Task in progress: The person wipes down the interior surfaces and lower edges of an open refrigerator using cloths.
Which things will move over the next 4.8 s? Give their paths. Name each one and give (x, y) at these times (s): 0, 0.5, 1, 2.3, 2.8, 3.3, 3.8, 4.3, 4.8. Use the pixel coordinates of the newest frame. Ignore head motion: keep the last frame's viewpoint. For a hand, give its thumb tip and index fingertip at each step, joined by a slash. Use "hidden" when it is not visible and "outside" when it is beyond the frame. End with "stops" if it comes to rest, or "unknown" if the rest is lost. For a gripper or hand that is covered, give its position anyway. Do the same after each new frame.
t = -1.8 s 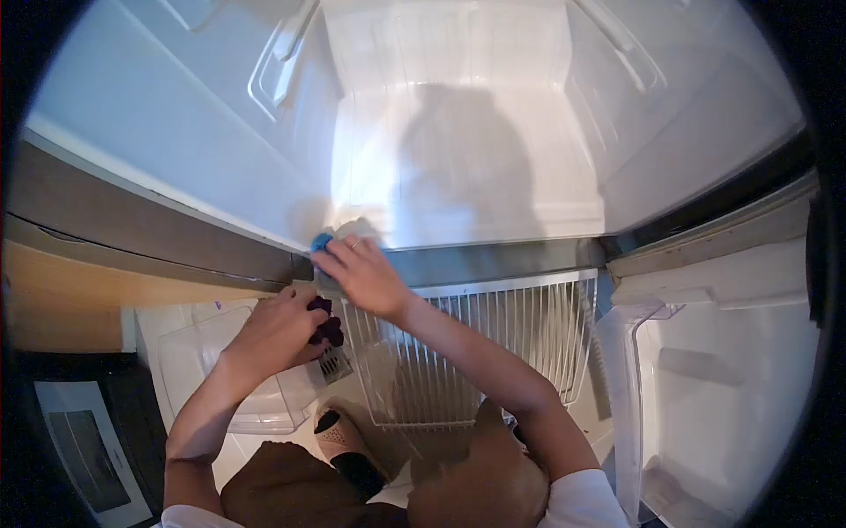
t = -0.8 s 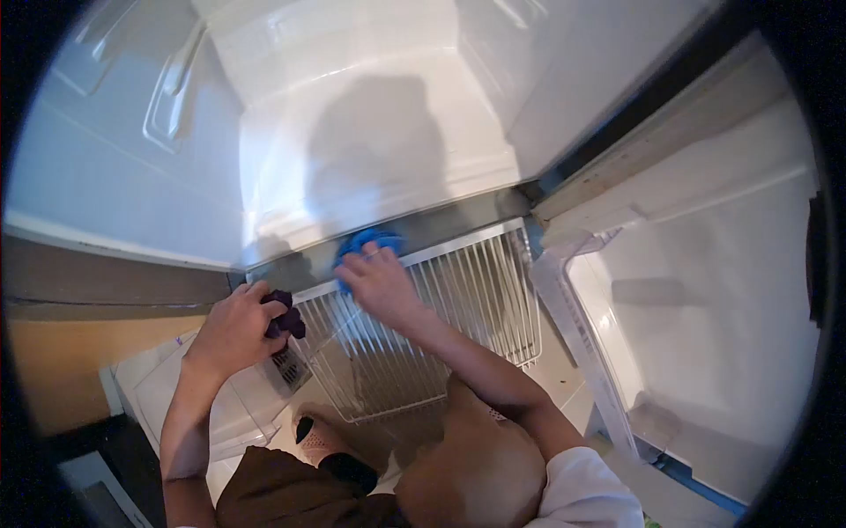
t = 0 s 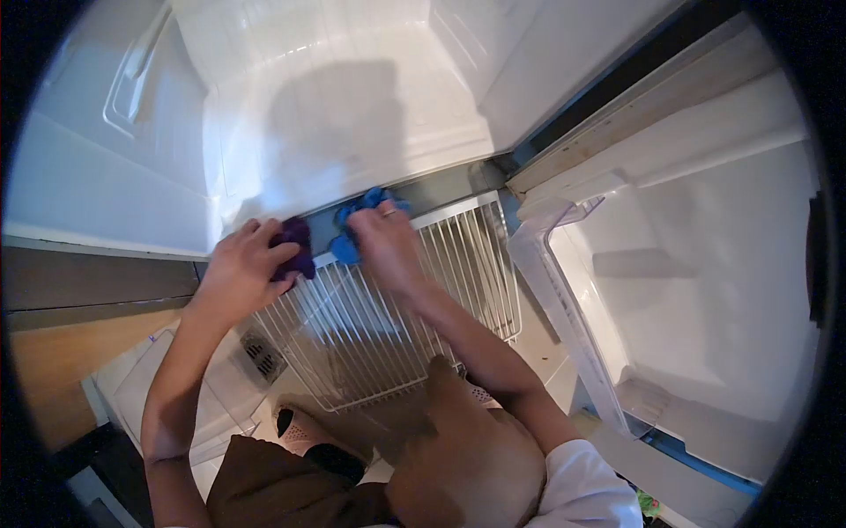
blue cloth: (362, 218) (390, 200) (464, 164) (480, 159) (400, 239) (422, 303) (418, 306) (427, 290) (295, 257)
purple cloth: (293, 248) (338, 234) (339, 231) (349, 228) (373, 206) (464, 167) (507, 163) (292, 245) (228, 285)
left hand: (288, 277)/(292, 249) (329, 255)/(335, 232) (330, 255)/(336, 229) (341, 253)/(345, 225) (375, 217)/(375, 190) (478, 190)/(482, 173) (498, 170)/(494, 163) (289, 263)/(281, 248) (230, 294)/(220, 290)
right hand: (376, 218)/(374, 212) (390, 219)/(389, 196) (460, 175)/(475, 160) (472, 173)/(488, 162) (412, 252)/(420, 213) (437, 308)/(424, 267) (431, 308)/(417, 265) (442, 295)/(426, 258) (314, 276)/(298, 261)

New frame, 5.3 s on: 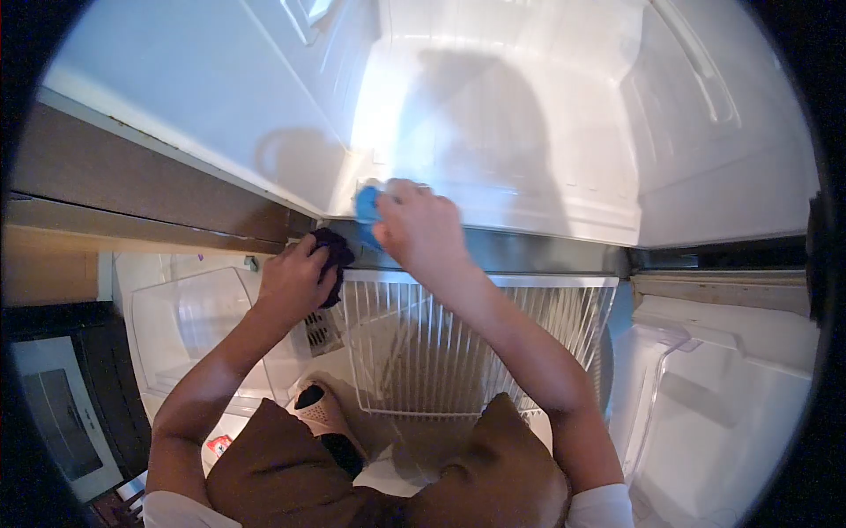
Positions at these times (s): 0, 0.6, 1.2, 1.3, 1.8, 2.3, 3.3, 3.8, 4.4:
blue cloth: (370, 214) (460, 209) (481, 234) (537, 241) (408, 220) (535, 203) (454, 257) (438, 210) (462, 250)
purple cloth: (330, 260) (330, 259) (332, 258) (333, 257) (340, 253) (338, 255) (338, 250) stops
right hand: (389, 221)/(394, 202) (473, 210)/(470, 207) (485, 251)/(473, 238) (530, 257)/(521, 240) (431, 254)/(414, 219) (531, 228)/(539, 200) (473, 258)/(491, 237) (445, 227)/(471, 217) (457, 257)/(465, 248)

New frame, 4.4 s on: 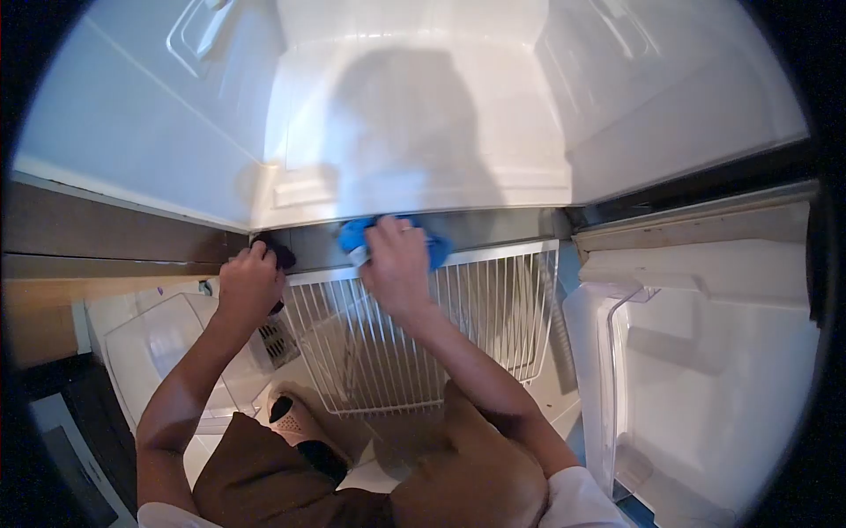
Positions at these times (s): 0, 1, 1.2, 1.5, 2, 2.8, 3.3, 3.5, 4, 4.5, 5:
blue cloth: (383, 239) (419, 386) (414, 383) (437, 388) (397, 175) (452, 261) (475, 192) (371, 230) (432, 306) (426, 281) (460, 273)
purple cloth: (275, 259) (377, 115) (478, 191) (426, 236) (293, 260) (275, 265) (278, 267) (273, 268) (219, 244) (166, 227) (268, 269)
left hand: (278, 273)/(269, 262) (369, 118)/(371, 101) (458, 211)/(471, 195) (412, 267)/(424, 254) (278, 284)/(290, 263) (267, 267)/(261, 249) (267, 276)/(263, 255) (263, 270)/(259, 250) (214, 227)/(194, 229) (167, 199)/(140, 216) (258, 248)/(241, 248)
right hand: (381, 247)/(386, 237) (397, 364)/(377, 342) (401, 371)/(383, 351) (433, 376)/(407, 352) (397, 186)/(405, 179) (446, 252)/(460, 221) (480, 190)/(479, 166) (392, 258)/(380, 245) (439, 305)/(433, 284) (430, 283)/(426, 259) (467, 272)/(468, 246)

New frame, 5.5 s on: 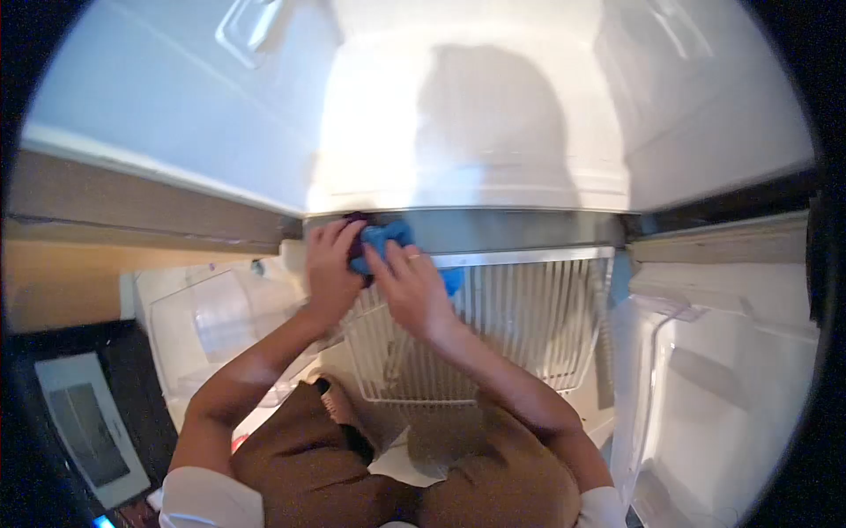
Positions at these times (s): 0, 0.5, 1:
blue cloth: (390, 247) (580, 254) (431, 288)
purple cloth: (354, 235) (383, 248) (402, 301)
white wire fridge shelf: (473, 330) (473, 330) (439, 354)
left hand: (361, 257)/(358, 226) (409, 268)/(398, 249) (416, 317)/(405, 296)
right hand: (400, 270)/(385, 246) (594, 251)/(596, 223) (465, 298)/(441, 280)

